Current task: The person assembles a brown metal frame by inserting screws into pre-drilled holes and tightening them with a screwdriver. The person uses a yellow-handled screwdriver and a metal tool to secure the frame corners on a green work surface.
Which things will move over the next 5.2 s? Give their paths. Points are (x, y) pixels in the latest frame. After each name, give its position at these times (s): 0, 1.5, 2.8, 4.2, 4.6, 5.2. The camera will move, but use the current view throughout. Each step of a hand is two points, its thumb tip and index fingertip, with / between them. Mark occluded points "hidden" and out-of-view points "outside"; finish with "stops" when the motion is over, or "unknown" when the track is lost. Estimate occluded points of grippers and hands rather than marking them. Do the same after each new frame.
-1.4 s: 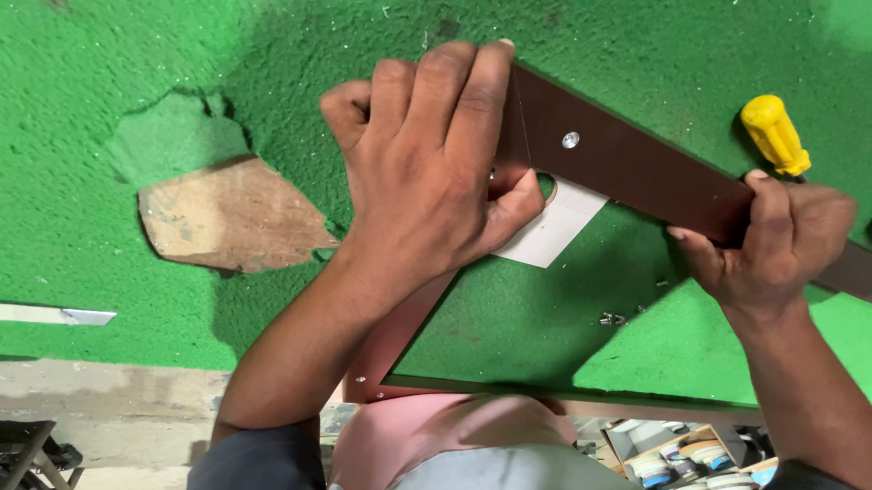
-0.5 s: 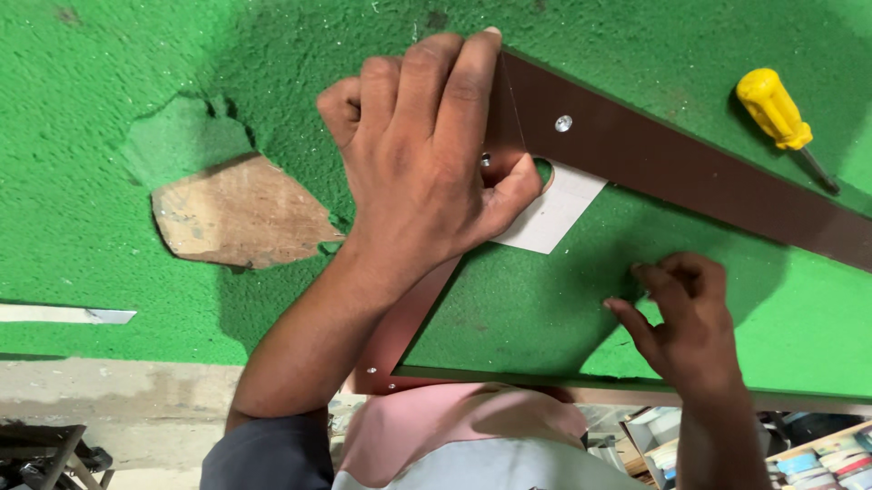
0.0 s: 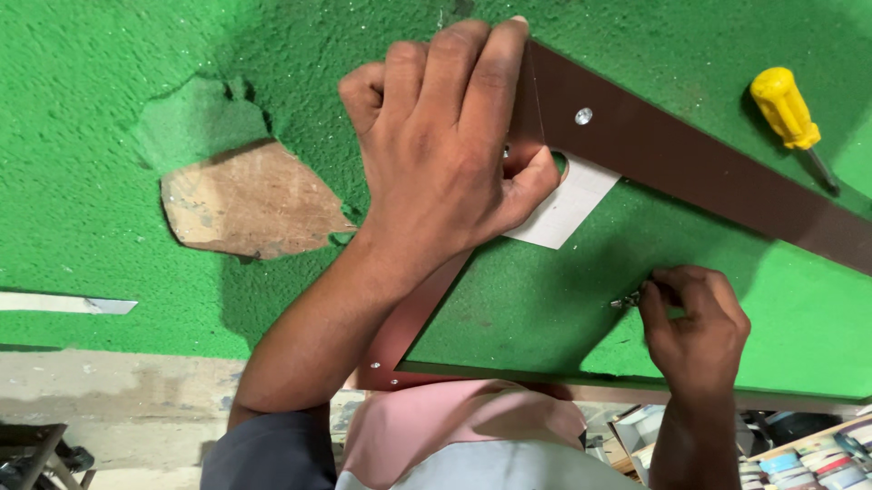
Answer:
small silver screw: hidden (634, 227) (589, 117) (582, 123) (582, 123) (588, 85)
left hand: (530, 147)/(508, 24) (519, 152)/(493, 97) (541, 155)/(508, 31) (536, 153)/(504, 29) (537, 149)/(507, 27) (539, 152)/(514, 19)
right hand: (648, 284)/(660, 272) (632, 229)/(648, 230) (584, 120)/(601, 125) outside unknown

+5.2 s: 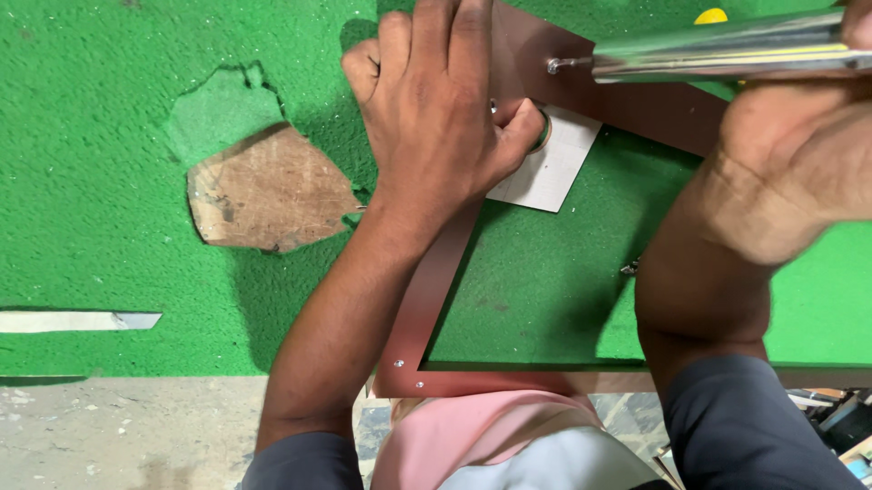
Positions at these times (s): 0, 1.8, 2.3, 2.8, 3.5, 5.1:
cylindrical steel driver tool: (729, 52) hidden (707, 64) (740, 68) (767, 97) hidden
right hand: (868, 83)/(849, 75) (859, 209)/(856, 205) (762, 80)/(788, 80) outside outside unknown

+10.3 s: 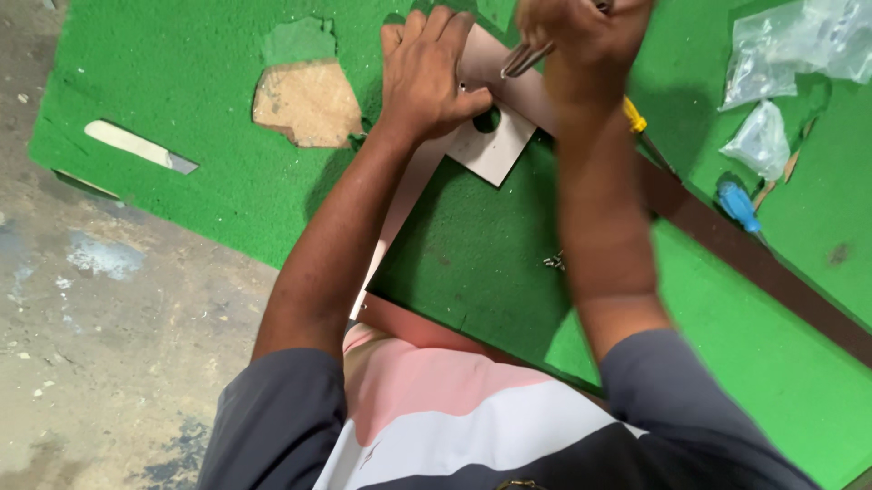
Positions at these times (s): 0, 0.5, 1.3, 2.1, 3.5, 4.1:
yellow-handled screwdriver: (638, 124) (638, 124) (638, 124) (638, 124) (554, 79) hidden
cylindrical steel driver tool: (542, 48) (549, 50) (561, 54) (582, 208) (550, 243) (550, 243)

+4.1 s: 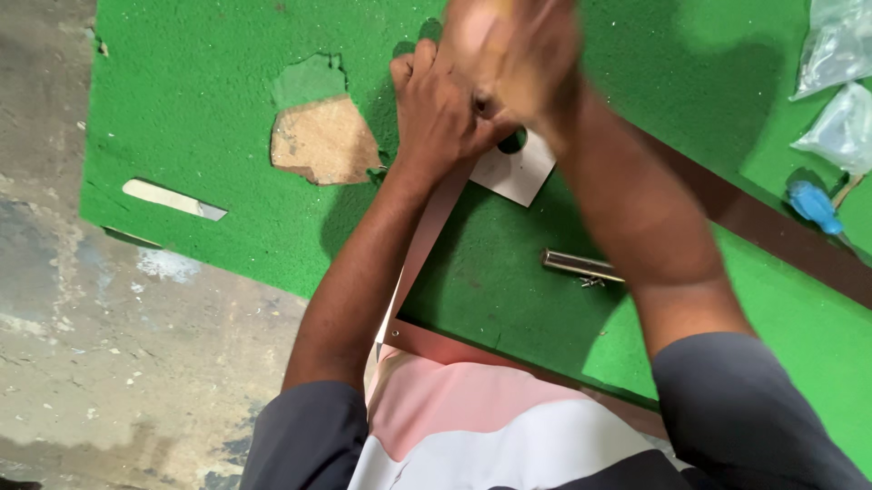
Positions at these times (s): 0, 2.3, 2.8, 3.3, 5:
small silver screw: hidden (579, 284) (534, 194) (482, 90) hidden
right hand: (516, 19)/(491, 53) (568, 281)/(579, 279) (512, 122)/(521, 116) (493, 94)/(491, 92) unknown

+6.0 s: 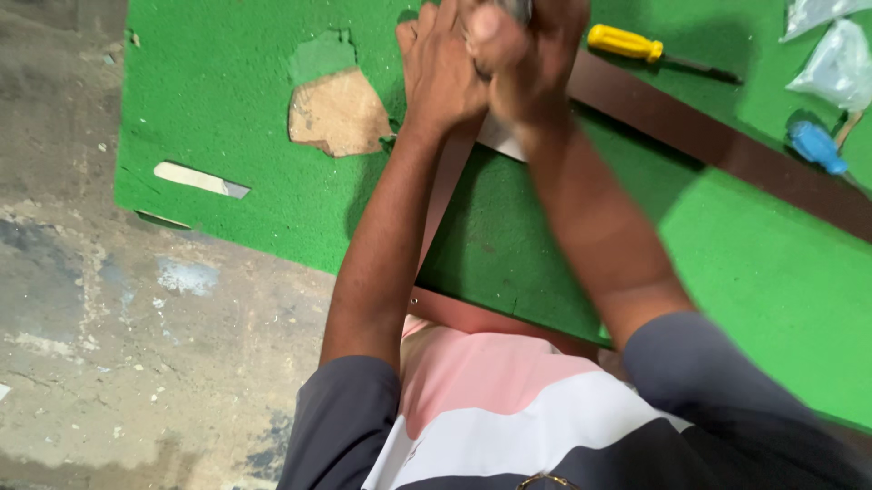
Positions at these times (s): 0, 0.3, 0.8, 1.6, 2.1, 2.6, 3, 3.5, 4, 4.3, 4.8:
left hand: (512, 57)/(484, 13) (511, 60)/outside (517, 66)/(484, 0) (517, 66)/(486, 7) (522, 55)/(487, 10) (511, 52)/outside (506, 71)/(485, 2) (503, 52)/(482, 14) (511, 48)/outside (504, 41)/outside (494, 44)/(476, 4)

